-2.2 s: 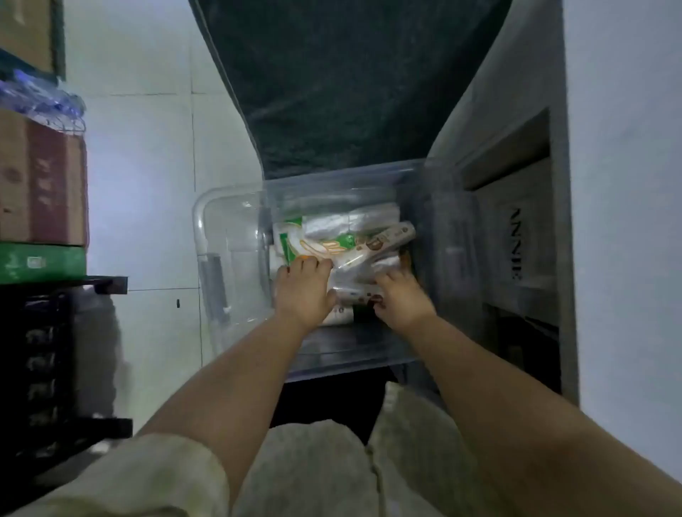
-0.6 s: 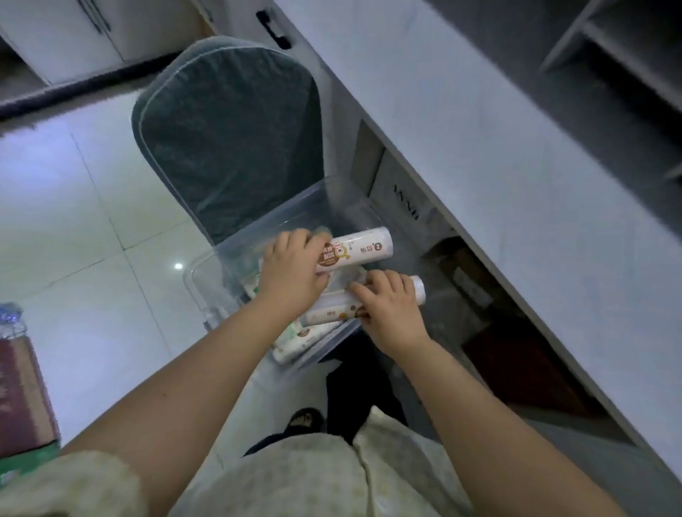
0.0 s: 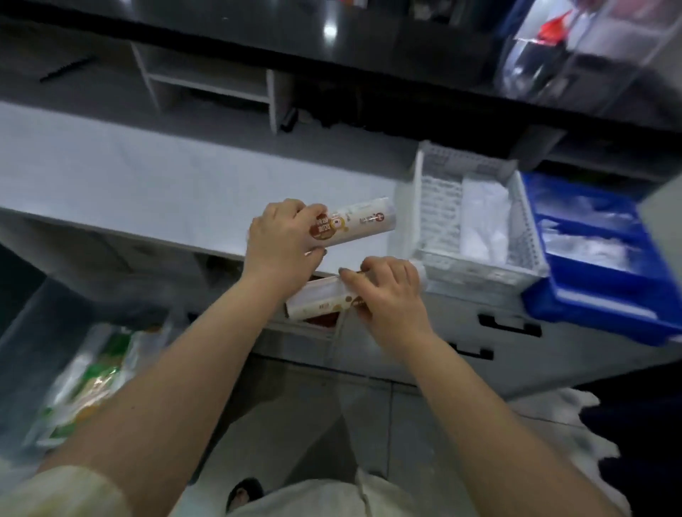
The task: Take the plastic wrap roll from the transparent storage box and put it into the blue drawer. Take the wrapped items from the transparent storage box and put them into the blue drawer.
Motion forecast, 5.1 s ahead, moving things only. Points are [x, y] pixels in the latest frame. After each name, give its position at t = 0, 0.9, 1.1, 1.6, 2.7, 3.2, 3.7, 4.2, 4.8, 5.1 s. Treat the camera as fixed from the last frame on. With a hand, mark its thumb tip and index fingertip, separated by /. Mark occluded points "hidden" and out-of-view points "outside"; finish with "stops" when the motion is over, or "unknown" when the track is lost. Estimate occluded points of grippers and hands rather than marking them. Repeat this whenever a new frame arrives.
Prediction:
plastic wrap roll with printed label: [332, 226] [611, 218] [617, 221] [625, 227] [596, 222] [633, 263] [637, 280] hidden hidden hidden
plastic wrap roll with printed label: [354, 291] [620, 272] [604, 275] [610, 279] [617, 281] [617, 281] [617, 281] [617, 281] hidden hidden
plain plastic wrap roll: [605, 305] [605, 305] [605, 305] [606, 299] [638, 282] outside outside [645, 278] [624, 283] [624, 283]
left hand: [320, 250]/[319, 211] [592, 233]/[600, 201] [591, 237]/[602, 208] [596, 242]/[604, 213] [573, 241]/[583, 209] [606, 275]/[610, 243] [608, 283]/[603, 258] [566, 260]/[563, 236] [376, 287]/[359, 262] [159, 380]/[128, 356]
right hand: [365, 306]/[351, 274] [614, 288]/[616, 263] [602, 291]/[598, 265] [592, 303]/[582, 283] [610, 296]/[604, 270] outside [655, 269]/[660, 241] [597, 291]/[591, 267] [419, 281]/[399, 261] [216, 351]/[176, 336]

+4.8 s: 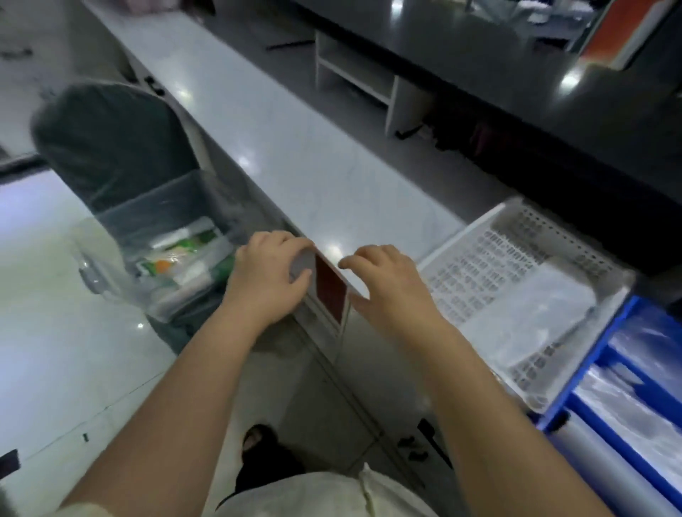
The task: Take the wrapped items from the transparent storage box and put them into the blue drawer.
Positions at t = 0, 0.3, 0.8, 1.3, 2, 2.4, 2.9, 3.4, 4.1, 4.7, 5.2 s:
bundle of clear plastic bags: [183, 233] [183, 233] [183, 233] [183, 233] [186, 234] [173, 218] [124, 140] [158, 147] [397, 224] [681, 341] outside
bundle of clear plastic bags: [202, 262] [202, 262] [202, 262] [202, 262] [206, 259] [194, 226] [140, 146] [162, 162] [394, 249] [644, 352] outside
thin bundle of clear plastic bags: [639, 419] [639, 419] [639, 419] [639, 419] [639, 419] [639, 419] [639, 419] [639, 419] [639, 419] [639, 419] [655, 437]
left hand: [306, 269]/[309, 242] [139, 231]/[137, 207] [109, 212]/[102, 201] [154, 244]/[149, 237] [184, 241]/[178, 235] [167, 225]/[167, 223] [114, 154]/[118, 146] [152, 182]/[161, 157] [380, 240]/[403, 220] [621, 345]/[646, 322] outside
right hand: [351, 293]/[345, 264] [180, 240]/[166, 213] [169, 190]/[154, 181] [191, 233]/[184, 226] [205, 254]/[202, 255] [202, 228]/[190, 227] [146, 154]/[139, 150] [159, 161]/[162, 163] [416, 324]/[419, 297] outside [664, 450]/outside

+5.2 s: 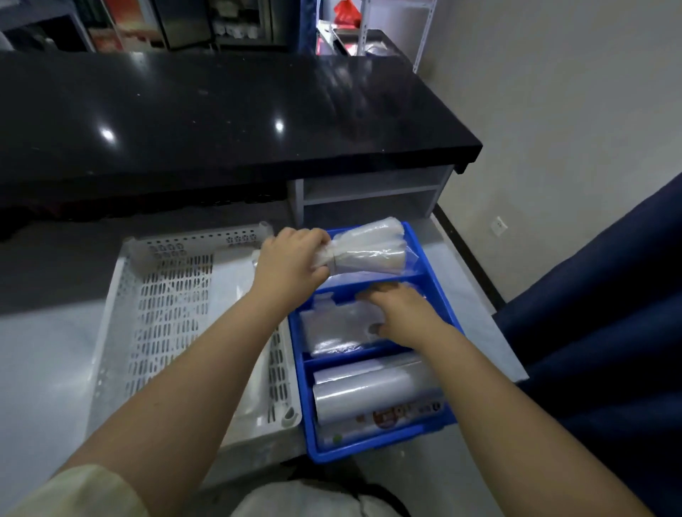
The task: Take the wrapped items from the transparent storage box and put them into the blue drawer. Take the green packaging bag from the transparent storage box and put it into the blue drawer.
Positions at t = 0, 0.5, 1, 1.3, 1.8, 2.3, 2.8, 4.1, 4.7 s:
bundle of clear plastic bags: [332, 244] [344, 242] [343, 222] [379, 248] [377, 315] [383, 334] [383, 334] hidden hidden
bundle of clear plastic bags: [336, 260] [344, 260] [337, 235] [367, 259] [371, 318] hidden hidden hidden hidden
thin bundle of clear plastic bags: [364, 322] [363, 325] [388, 292] [456, 267] [467, 287] [386, 292] [367, 304] hidden hidden
left hand: [322, 264]/[325, 239] [326, 267]/[327, 240] [325, 241]/[322, 217] [353, 263]/[354, 241] [361, 317]/[366, 302] [310, 271]/[313, 247] [346, 327]/[347, 322] outside outside
right hand: [371, 329]/[354, 294] [367, 338]/[350, 315] [405, 293]/[390, 289] [469, 270]/[459, 266] [471, 283]/[464, 284] [396, 283]/[382, 282] [390, 313]/[382, 299] outside outside

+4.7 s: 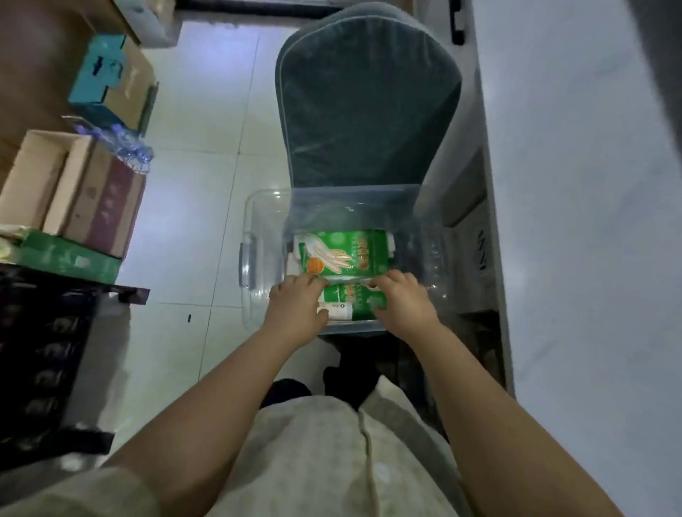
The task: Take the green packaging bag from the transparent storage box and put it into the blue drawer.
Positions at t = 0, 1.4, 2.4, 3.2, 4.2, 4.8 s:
green packs of disposable gloves: [341, 254] [336, 266] [344, 232] [440, 303] hidden hidden
left hand: [327, 310]/[327, 279] [347, 273]/[338, 232] [339, 241]/[351, 228] [443, 323]/[466, 302] unknown
right hand: [376, 304]/[371, 279] [365, 261]/[364, 250] [382, 250]/[381, 227] [463, 465]/[496, 441] unknown

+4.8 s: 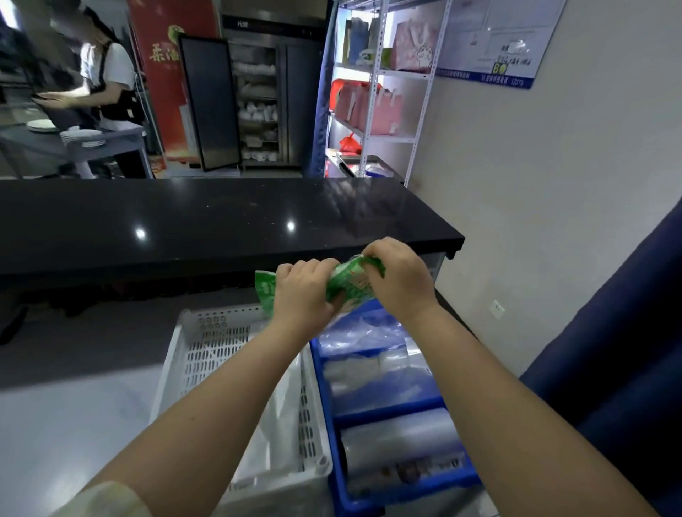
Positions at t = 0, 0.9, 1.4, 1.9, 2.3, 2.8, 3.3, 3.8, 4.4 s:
green packs of disposable gloves: [322, 286] [351, 269] [361, 272] [355, 267] [381, 290] [364, 294] [368, 298] stops
loose clear plastic gloves: [360, 332] [360, 332] [363, 340] [377, 324] [411, 323] [399, 312] [376, 323] [378, 335] [397, 327]
left hand: [339, 294]/[332, 270] [339, 274]/[338, 253] [346, 281]/[343, 258] [342, 277]/[338, 254] [374, 298]/[367, 279] [356, 299]/[349, 271] [347, 338]/[351, 331] [367, 341]/[360, 342] [243, 354]/[230, 336]
right hand: [372, 262]/[370, 262] [384, 326]/[384, 311] [367, 343]/[351, 329] [380, 329]/[365, 322] [411, 335]/[402, 326] [401, 318]/[387, 309] [377, 335]/[364, 319] [394, 339]/[379, 337] [276, 340]/[260, 324]

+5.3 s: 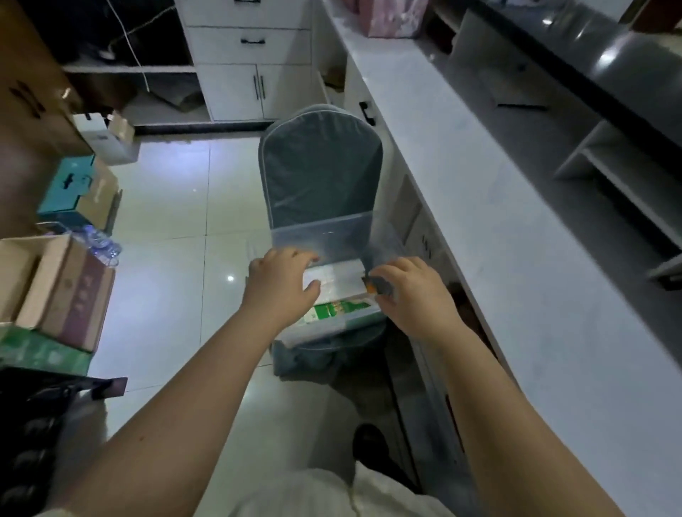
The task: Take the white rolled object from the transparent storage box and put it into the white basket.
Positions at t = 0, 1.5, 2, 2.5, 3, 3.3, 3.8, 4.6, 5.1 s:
folded bundle of white bags: [332, 279] [324, 280] [320, 291] [321, 296] [324, 304] [327, 267] [343, 218] outside outside
left hand: [318, 278]/[316, 255] [319, 286]/[327, 271] [319, 300]/[325, 285] [331, 296]/[325, 288] [333, 303]/[327, 295] [329, 270]/[330, 262] [349, 224]/[349, 214] outside outside
right hand: [376, 295]/[371, 271] [345, 276]/[342, 271] [347, 276]/[344, 271] [350, 278]/[346, 273] [352, 277]/[347, 273] [354, 256]/[349, 251] [370, 249]/[370, 238] outside outside

